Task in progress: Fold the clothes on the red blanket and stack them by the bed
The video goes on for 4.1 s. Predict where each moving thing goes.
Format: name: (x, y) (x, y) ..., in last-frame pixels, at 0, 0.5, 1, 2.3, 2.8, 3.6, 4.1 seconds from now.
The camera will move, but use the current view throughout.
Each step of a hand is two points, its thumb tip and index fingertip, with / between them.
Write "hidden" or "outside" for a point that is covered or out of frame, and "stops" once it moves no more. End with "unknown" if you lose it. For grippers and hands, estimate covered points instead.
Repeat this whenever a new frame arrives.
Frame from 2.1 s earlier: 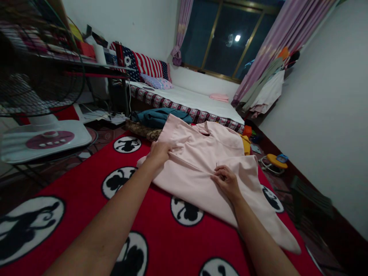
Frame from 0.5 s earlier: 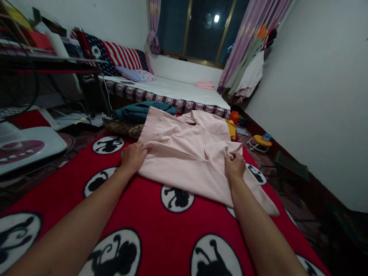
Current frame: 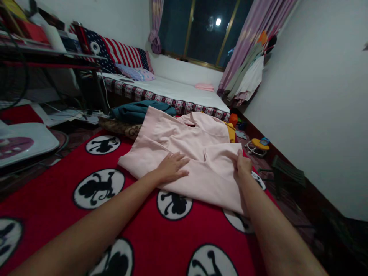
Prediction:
left hand: (187, 171)/(189, 161) (191, 170)/(191, 157) (171, 147)/(162, 132) (169, 158)/(158, 134) (173, 155)/(177, 153) (157, 159)/(166, 158) (158, 180)/(157, 178)
right hand: (240, 151)/(237, 157) (255, 145)/(241, 141) (203, 167)/(202, 163) (184, 139)/(179, 137) (246, 176)/(245, 179) (259, 198)/(251, 187) (252, 201)/(244, 197)

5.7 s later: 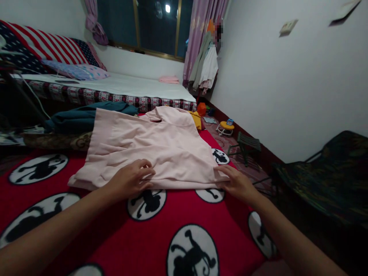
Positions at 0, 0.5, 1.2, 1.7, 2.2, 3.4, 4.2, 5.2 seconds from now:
left hand: (153, 183)/(155, 176) (136, 141)/(135, 143) (142, 158)/(145, 160) (147, 161)/(148, 152) (133, 154)/(140, 150) (80, 179)/(72, 166) (129, 174)/(130, 160) (100, 159)/(114, 160)
right hand: (222, 182)/(215, 169) (219, 157)/(218, 162) (210, 152)/(211, 146) (189, 150)/(192, 146) (202, 148)/(201, 140) (216, 161)/(216, 155) (200, 150)/(200, 146) (185, 159)/(184, 155)

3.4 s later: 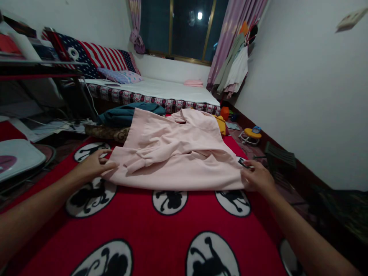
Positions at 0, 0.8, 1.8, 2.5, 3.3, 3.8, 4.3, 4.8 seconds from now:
pale pink garment: (177, 152) (177, 152) (182, 150) (183, 152) (182, 152) (180, 151) (179, 174) (181, 178)
left hand: (118, 166)/(113, 155) (156, 169)/(157, 156) (136, 152)/(145, 154) (124, 152)/(128, 154) (134, 163)/(137, 167) (121, 169)/(142, 168) (107, 192)/(117, 196) (178, 156)/(176, 148)
right hand: (242, 171)/(241, 164) (223, 157)/(224, 152) (209, 163)/(207, 159) unknown

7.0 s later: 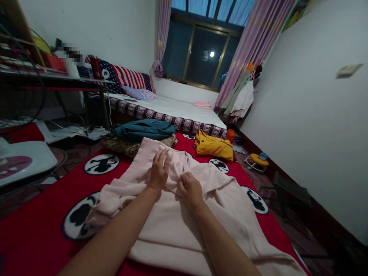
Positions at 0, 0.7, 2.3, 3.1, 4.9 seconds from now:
pale pink garment: (181, 211) (183, 212) (184, 217) stops
left hand: (167, 157)/(170, 150) (163, 159)/(167, 147) (146, 173)/(160, 169) (147, 174)/(154, 165) (147, 180)/(156, 171)
right hand: (181, 180)/(179, 181) (220, 177)/(224, 178) (187, 204)/(185, 197) (201, 191)/(197, 183) (217, 178)/(222, 175)

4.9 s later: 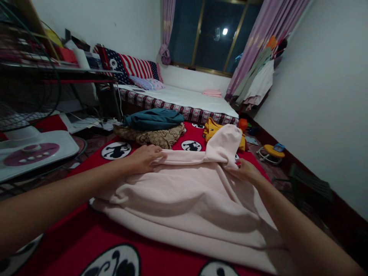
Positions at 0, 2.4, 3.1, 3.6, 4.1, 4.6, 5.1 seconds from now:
pale pink garment: (193, 201) (191, 203) (188, 203) (188, 202) (182, 200) (188, 201) (189, 200)
left hand: (158, 166)/(166, 158) (189, 174)/(191, 163) (182, 173)/(197, 167) (156, 176)/(163, 179) (152, 143)/(152, 141) (187, 165)/(189, 160) (181, 158)/(176, 160)
right hand: (227, 167)/(233, 164) (228, 157)/(229, 157) (211, 202)/(199, 193) (249, 197)/(242, 190) (245, 176)/(246, 186) (238, 178)/(240, 181) (238, 176)/(240, 173)

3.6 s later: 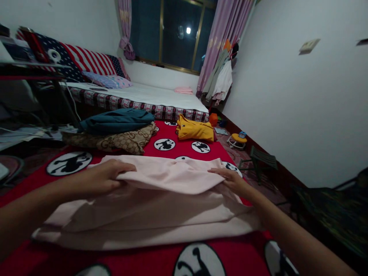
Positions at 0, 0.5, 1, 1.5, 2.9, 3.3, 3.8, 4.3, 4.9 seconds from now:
pale pink garment: (161, 199) (159, 199) (164, 199) (166, 197) (170, 185) (171, 185) (168, 185) (170, 185) (166, 186)
left hand: (121, 182)/(131, 183) (116, 147)/(117, 145) (159, 164)/(162, 158) (153, 157)/(149, 161) (156, 145)/(159, 144) (160, 152)/(163, 152) (167, 149)/(167, 149) (153, 156)/(154, 157) (126, 156)/(116, 151)
right hand: (216, 180)/(211, 176) (212, 163)/(215, 171) (207, 166)/(210, 169) (209, 165)/(211, 161) (182, 167)/(178, 157) (181, 167)/(173, 163) (187, 168)/(181, 170) (201, 164)/(204, 158) (206, 159)/(206, 160)

